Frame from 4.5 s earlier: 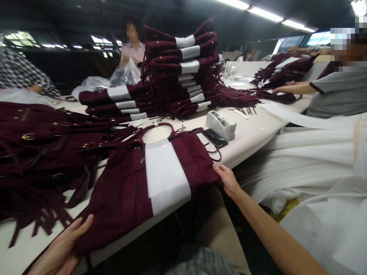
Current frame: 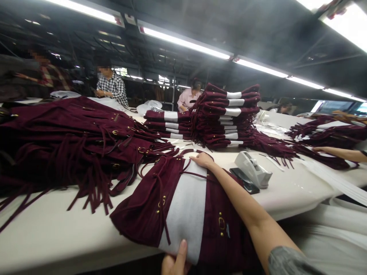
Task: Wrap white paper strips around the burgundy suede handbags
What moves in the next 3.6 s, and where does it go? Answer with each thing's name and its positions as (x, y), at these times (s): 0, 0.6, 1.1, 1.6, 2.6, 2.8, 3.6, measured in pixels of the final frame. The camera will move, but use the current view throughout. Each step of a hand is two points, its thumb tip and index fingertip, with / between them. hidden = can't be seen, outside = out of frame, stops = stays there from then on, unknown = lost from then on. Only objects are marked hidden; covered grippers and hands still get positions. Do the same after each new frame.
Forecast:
burgundy suede handbag with white paper band: (186, 208) (193, 207) (196, 208) (197, 203) (190, 207) (193, 202) (193, 208)
left hand: (186, 237)/(184, 232) (194, 227)/(199, 225) (176, 247)/(178, 245) (151, 201)/(150, 204) (130, 212)/(134, 216) (129, 211)/(134, 213) (128, 212)/(131, 209)
right hand: (192, 160)/(196, 162) (184, 180)/(183, 173) (192, 177)/(190, 177) (161, 199)/(161, 197) unknown

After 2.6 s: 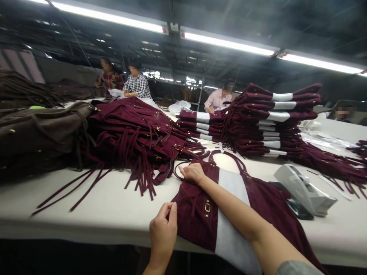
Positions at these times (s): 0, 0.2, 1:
left hand: (176, 203)/(177, 208) (175, 202)/(177, 204) (174, 202)/(175, 200)

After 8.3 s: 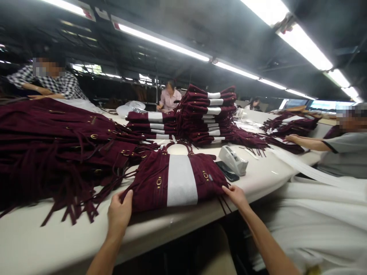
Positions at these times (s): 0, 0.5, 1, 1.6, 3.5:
left hand: (129, 192)/(125, 192) (131, 195)/(128, 190) (138, 178)/(146, 171) (139, 181)/(133, 176) unknown
right hand: (221, 187)/(228, 191) (224, 196)/(214, 177) (224, 173)/(218, 168) (214, 175)/(215, 172) unknown

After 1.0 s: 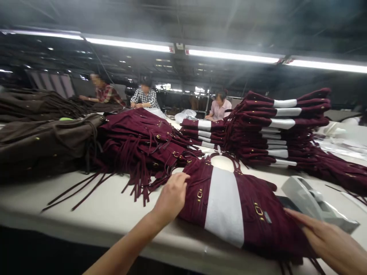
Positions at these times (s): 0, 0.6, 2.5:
left hand: (184, 184)/(191, 178) (183, 185)/(179, 177) unknown
right hand: (298, 221)/(285, 208) (275, 215)/(275, 210) unknown

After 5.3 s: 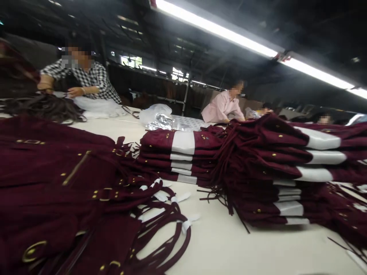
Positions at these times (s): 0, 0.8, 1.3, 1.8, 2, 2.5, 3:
burgundy suede handbag with zip pocket: (57, 172) (57, 172) (57, 172) (37, 172) (24, 178) outside (111, 263)

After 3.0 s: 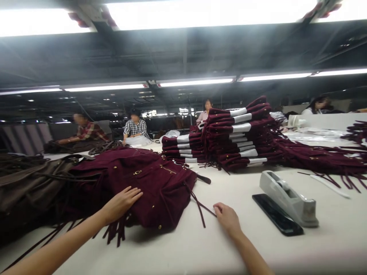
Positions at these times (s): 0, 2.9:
burgundy suede handbag with zip pocket: (155, 186) (195, 226)
left hand: (129, 201)/(145, 196) (152, 219)/(150, 220)
right hand: (217, 208)/(214, 208) (257, 237)/(259, 232)

